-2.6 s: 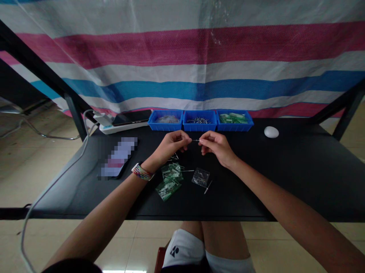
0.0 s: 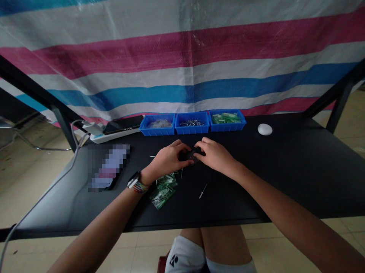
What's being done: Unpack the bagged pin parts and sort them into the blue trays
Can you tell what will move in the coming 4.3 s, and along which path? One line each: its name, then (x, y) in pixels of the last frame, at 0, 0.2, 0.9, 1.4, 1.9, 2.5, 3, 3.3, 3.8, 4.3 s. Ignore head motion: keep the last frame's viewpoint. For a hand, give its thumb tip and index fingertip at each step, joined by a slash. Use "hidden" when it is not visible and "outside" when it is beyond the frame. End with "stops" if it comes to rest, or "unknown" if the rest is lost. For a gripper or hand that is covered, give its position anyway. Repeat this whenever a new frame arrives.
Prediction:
small clear plastic bag: (193, 155) (192, 158) (189, 144) (189, 143) (189, 143) (189, 146) (188, 143) (187, 144) (183, 135) (162, 124)
left hand: (193, 162)/(190, 152) (191, 163)/(189, 154) (191, 151)/(185, 150) (190, 152)/(186, 150) (180, 138)/(175, 155) (187, 146)/(185, 149) (184, 142)/(182, 151) (180, 137)/(184, 151) (177, 138)/(176, 138) (151, 126)/(155, 125)
right hand: (196, 155)/(195, 150) (193, 155)/(194, 151) (186, 157)/(190, 153) (187, 153)/(190, 150) (191, 146)/(193, 145) (195, 142)/(194, 134) (191, 146)/(194, 144) (195, 144)/(193, 146) (195, 147)/(186, 145) (186, 168)/(182, 173)

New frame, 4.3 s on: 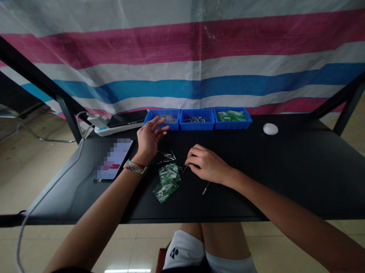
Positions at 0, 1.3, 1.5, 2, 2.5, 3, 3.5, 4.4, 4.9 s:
thin metal pin: (185, 169) (193, 140) (194, 139) (194, 140) (195, 141) (198, 118) hidden hidden hidden
thin metal pin: hidden hidden hidden hidden hidden hidden (174, 158) (189, 142) (191, 140)
left hand: (156, 121)/(160, 120) (191, 141)/(186, 142) (192, 142)/(187, 142) (191, 142)/(187, 145) (189, 141)/(186, 141) (174, 132)/(173, 135) (175, 135)/(175, 139) (186, 142)/(184, 146) (190, 142)/(186, 143)
right hand: (190, 164)/(186, 169) (198, 139)/(199, 141) (198, 141)/(200, 140) (198, 141)/(201, 141) (199, 141)/(203, 141) (203, 118)/(201, 119) (176, 158)/(179, 159) (191, 144)/(194, 143) (192, 141)/(195, 143)

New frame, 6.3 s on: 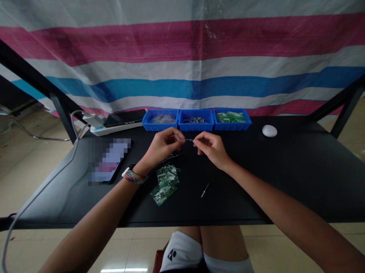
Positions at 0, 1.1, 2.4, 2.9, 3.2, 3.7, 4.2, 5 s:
thin metal pin: (189, 140) (193, 133) hidden hidden hidden hidden hidden hidden
thin metal pin: hidden hidden (186, 147) (191, 138) stops
left hand: (188, 142)/(183, 139) (183, 136)/(181, 138) (189, 142)/(188, 139) (188, 141)/(184, 140) (187, 137)/(184, 141) (188, 140)/(184, 142) (189, 141)/(184, 141) (187, 140)/(183, 145)
right hand: (192, 141)/(195, 144) (199, 133)/(203, 134) (185, 156)/(183, 154) (195, 137)/(194, 142) (195, 139)/(195, 140) (198, 136)/(197, 136) (195, 140)/(198, 140) (196, 138)/(198, 137)

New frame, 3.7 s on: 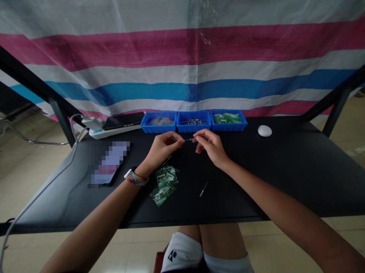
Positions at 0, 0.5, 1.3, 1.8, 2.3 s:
thin metal pin: (189, 140) (189, 140) (189, 139) (189, 142) (199, 125)
right hand: (195, 137)/(195, 137) (193, 141)/(196, 141) (194, 139)/(195, 139) (192, 141)/(197, 141) (204, 128)/(201, 128)

